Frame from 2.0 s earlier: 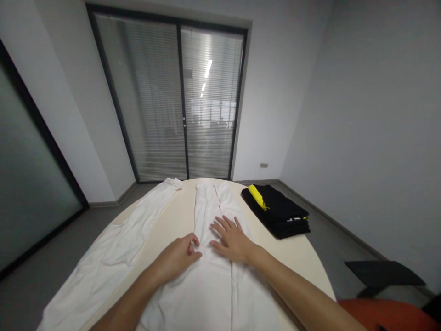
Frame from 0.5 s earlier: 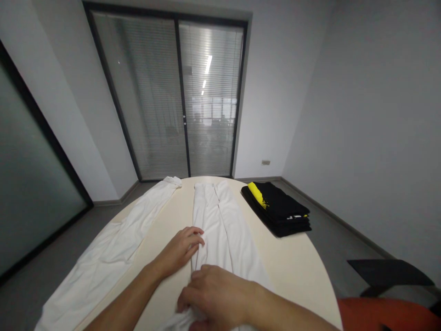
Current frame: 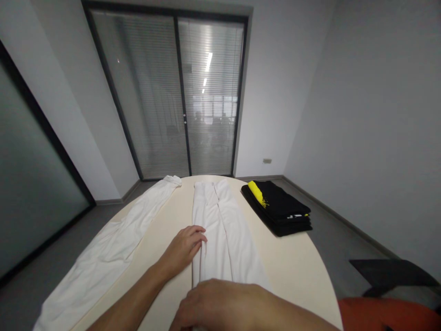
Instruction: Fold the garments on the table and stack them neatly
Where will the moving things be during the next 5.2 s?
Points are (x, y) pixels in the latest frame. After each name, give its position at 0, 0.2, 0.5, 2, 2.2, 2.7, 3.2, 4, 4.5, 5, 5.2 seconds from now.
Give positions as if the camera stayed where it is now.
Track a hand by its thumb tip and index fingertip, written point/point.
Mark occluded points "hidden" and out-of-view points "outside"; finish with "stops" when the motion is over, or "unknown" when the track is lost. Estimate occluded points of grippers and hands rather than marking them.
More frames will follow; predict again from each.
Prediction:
white shirt: (225, 246) (225, 247) (224, 246) (220, 263) (218, 266) (216, 242) (219, 250) (221, 256) stops
left hand: (198, 242)/(206, 243) (202, 242)/(210, 241) (195, 233)/(202, 226) (180, 304)/(184, 287) (175, 324)/(181, 304) (194, 241)/(200, 229) (201, 244)/(204, 245) (206, 251)/(214, 239) (211, 246)/(214, 247) (206, 266)/(212, 241) (204, 259)/(210, 246)
right hand: outside outside outside (206, 244)/(205, 248) (206, 244)/(206, 249) (202, 281)/(196, 271) (204, 310)/(198, 292) outside outside outside/(231, 313) outside

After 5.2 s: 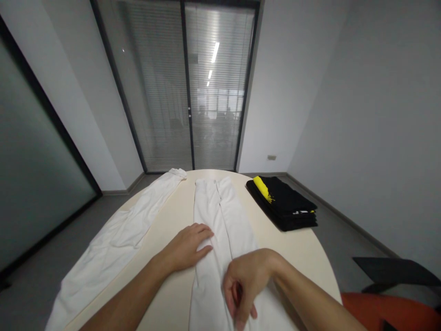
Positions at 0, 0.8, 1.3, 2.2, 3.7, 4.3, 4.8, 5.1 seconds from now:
white shirt: (225, 245) (220, 250) (221, 251) (225, 242) (224, 252) (223, 254) (224, 252) (223, 248)
left hand: (211, 248)/(216, 237) (198, 227)/(200, 215) (201, 227)/(203, 215) (201, 226)/(202, 215) (214, 256)/(225, 260) (214, 271)/(227, 248) (217, 291)/(223, 239) (217, 248)/(217, 226)
right hand: outside/(240, 316) (213, 202)/(214, 204) (215, 216)/(214, 207) outside (236, 279)/(228, 278) (235, 278)/(224, 267) (234, 259)/(224, 232) (229, 227)/(227, 224)

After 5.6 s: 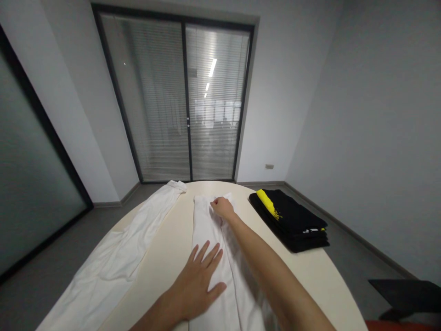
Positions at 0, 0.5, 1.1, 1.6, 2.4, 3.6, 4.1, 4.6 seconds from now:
white shirt: (226, 265) (223, 255) (227, 260) (228, 261) (227, 254) (224, 274) (220, 260) (221, 255)
left hand: (225, 285)/(225, 252) (221, 286)/(223, 250) (221, 286)/(225, 251) (221, 286)/(227, 255) (219, 287)/(227, 256) (215, 263)/(215, 239) (211, 228)/(207, 215) (206, 223)/(208, 217)
right hand: (212, 204)/(214, 207) (212, 197)/(212, 198) (221, 210)/(224, 209) (221, 207)/(220, 204) (225, 194)/(224, 194) (224, 245)/(225, 227) (221, 234)/(224, 219) (228, 219)/(227, 213)

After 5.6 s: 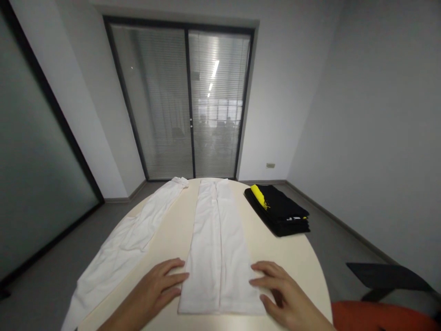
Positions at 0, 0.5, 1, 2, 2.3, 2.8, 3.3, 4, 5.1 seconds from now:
white shirt: (218, 243) (219, 249) (219, 263) (220, 269) (221, 273) (221, 262) (220, 263) stops
left hand: (180, 291)/(190, 279) (180, 309)/(188, 312) unknown
right hand: (264, 296)/(252, 285) (266, 315)/(256, 315) (273, 297)/(267, 300) (242, 253)/(242, 259) (237, 265)/(237, 265) (236, 207)/(234, 210) (230, 211)/(231, 207) (225, 220)/(224, 213) (222, 210)/(217, 205)

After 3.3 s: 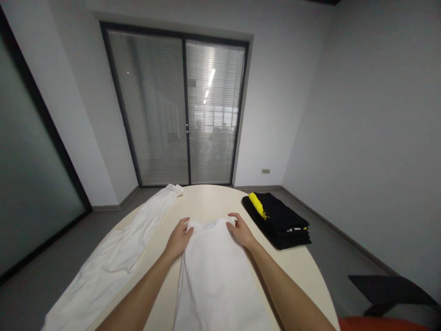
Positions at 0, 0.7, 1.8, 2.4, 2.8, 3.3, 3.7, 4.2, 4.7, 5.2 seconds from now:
white shirt: (216, 278) (217, 282) (217, 280) (215, 282) (213, 279) (215, 278) (216, 274) (215, 272) (213, 270) (214, 249)
left hand: (194, 225)/(192, 217) (201, 241)/(205, 227) (197, 229)/(193, 214) (191, 232)/(187, 218) (189, 233)/(184, 220) (187, 232)/(184, 221) (189, 237)/(195, 226) (187, 235)/(192, 223) (185, 243)/(188, 231) (185, 235)/(187, 228)
right hand: (227, 221)/(229, 216) (223, 232)/(221, 223) (219, 221)/(214, 214) (205, 227)/(203, 226) (202, 217)/(201, 217) (227, 219)/(224, 216) (231, 219)/(231, 219) (228, 221)/(224, 214) (229, 241)/(229, 222) (229, 234)/(233, 226)

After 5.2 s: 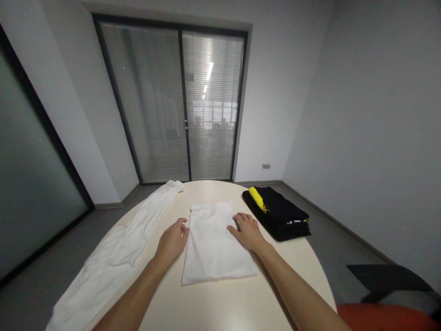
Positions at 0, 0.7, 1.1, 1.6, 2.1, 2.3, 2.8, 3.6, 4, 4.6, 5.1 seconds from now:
white shirt: (215, 242) (215, 242) (215, 243) (215, 243) (219, 276) (219, 274) (219, 272) (218, 272) (220, 271) (218, 261) (217, 262)
left hand: (187, 229)/(188, 222) (186, 242)/(186, 247) (187, 242)/(183, 250) (198, 247)/(200, 230) (192, 234)/(192, 236) (189, 230)/(188, 223) (188, 225)/(190, 225) (191, 225)/(191, 217) (193, 220)/(189, 213) (193, 248)/(196, 232) (188, 275)/(201, 257)
right hand: (229, 227)/(233, 220) (239, 231)/(236, 229) (238, 232)/(236, 226) (228, 255)/(223, 233) (234, 261)/(231, 253) (236, 226)/(236, 222) (235, 217)/(235, 219) (233, 220)/(234, 220) (237, 222)/(237, 223) (248, 251)/(249, 244) (251, 269)/(248, 259)

